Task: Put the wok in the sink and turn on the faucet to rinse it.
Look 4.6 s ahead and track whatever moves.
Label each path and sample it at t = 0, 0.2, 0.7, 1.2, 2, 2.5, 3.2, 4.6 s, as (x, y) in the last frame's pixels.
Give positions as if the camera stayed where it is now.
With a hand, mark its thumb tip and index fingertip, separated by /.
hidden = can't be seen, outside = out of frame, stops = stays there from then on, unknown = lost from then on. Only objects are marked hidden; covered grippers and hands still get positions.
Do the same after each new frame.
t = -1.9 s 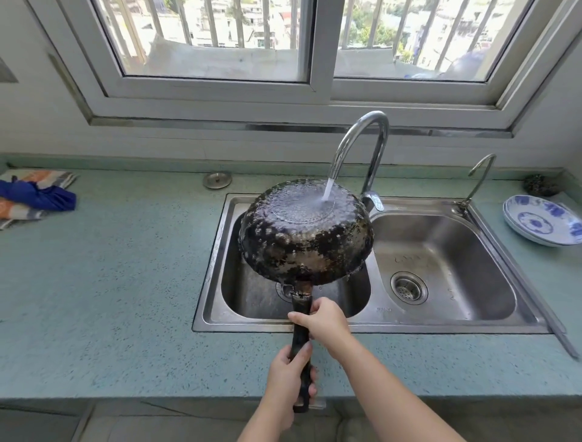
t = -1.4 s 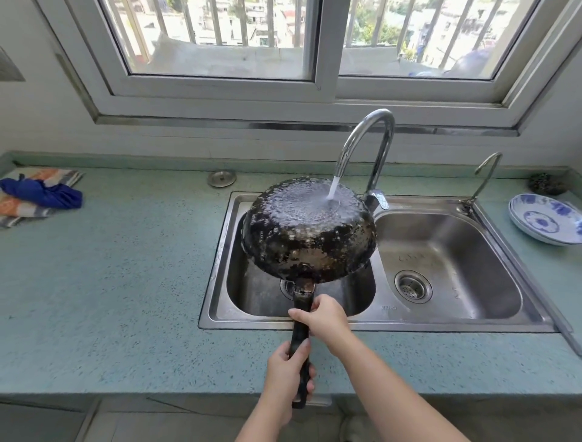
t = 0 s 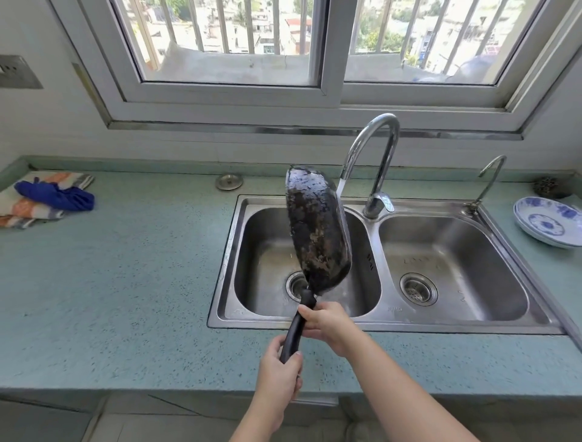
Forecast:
black wok with long handle: (317, 229) (327, 229) (311, 233) (308, 244) stops
left hand: (297, 356)/(299, 342) (298, 358)/(298, 341) (299, 361)/(291, 342) (311, 370)/(300, 341) (313, 347)/(297, 328) (365, 294)/(359, 282) (372, 298)/(367, 278) (308, 352)/(295, 333)
right hand: (297, 310)/(299, 314) (298, 311)/(299, 316) (296, 312)/(288, 318) (305, 319)/(294, 325) (324, 323)/(324, 315) (388, 252)/(386, 243) (386, 243)/(385, 218) (317, 328)/(316, 320)

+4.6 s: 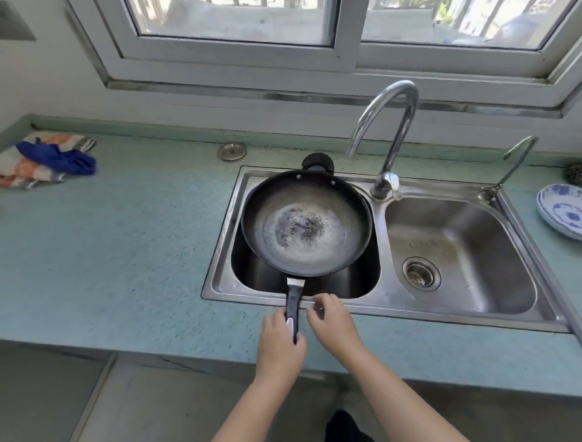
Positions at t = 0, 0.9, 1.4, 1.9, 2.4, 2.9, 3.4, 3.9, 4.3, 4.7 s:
black wok with long handle: (306, 224) (319, 214) (319, 208) (316, 207) (315, 205) (313, 204) (308, 202) (299, 200) (304, 204) (309, 211)
left hand: (298, 331)/(287, 310) (327, 326)/(325, 331) (321, 329)/(319, 332) (313, 334)/(310, 334) (316, 331)/(309, 339) (316, 328)/(309, 339) (310, 329)/(298, 341) (300, 330)/(292, 330) (299, 326)/(288, 337) (307, 328)/(306, 326)
right hand: (309, 308)/(310, 299) (305, 303)/(309, 308) (309, 296)/(298, 300) (300, 295)/(291, 298) (301, 296)/(295, 299) (299, 294)/(297, 300) (292, 293)/(292, 298) (282, 292)/(285, 297) (283, 292)/(282, 299) (291, 292)/(284, 303)

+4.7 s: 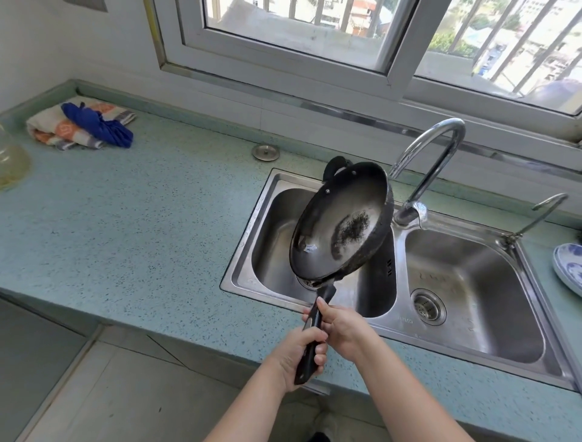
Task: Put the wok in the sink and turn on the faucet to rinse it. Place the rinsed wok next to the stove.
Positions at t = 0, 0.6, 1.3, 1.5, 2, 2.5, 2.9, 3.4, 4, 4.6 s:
black wok with long handle: (342, 223) (346, 235) (362, 239) (370, 242) (345, 244) (223, 297) outside hidden hidden hidden
left hand: (326, 337)/(327, 335) (338, 352)/(338, 345) (355, 350)/(354, 347) (367, 355)/(362, 348) (361, 378)/(354, 373) outside outside unknown
right hand: (313, 299)/(304, 309) (325, 309)/(314, 319) (325, 324)/(325, 325) (337, 327)/(336, 321) (323, 350)/(320, 344) (240, 435)/(240, 427) outside unknown

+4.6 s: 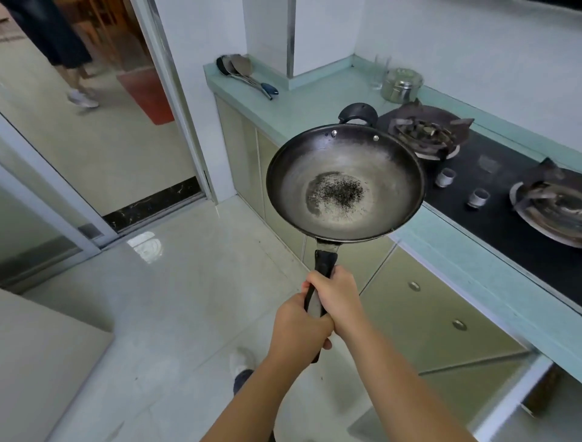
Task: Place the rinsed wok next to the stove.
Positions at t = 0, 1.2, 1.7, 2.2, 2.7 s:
black wok with long handle: (346, 185) (314, 70) (334, 64) (335, 61) (337, 59)
left hand: (327, 317)/(329, 313) (298, 130)/(300, 125) (328, 114)/(329, 111) (351, 110)/(349, 109) (357, 112)/(350, 109)
right hand: (310, 279)/(310, 281) (290, 121)/(291, 128) (318, 109)/(318, 115) (331, 102)/(337, 106) (336, 98)/(343, 104)

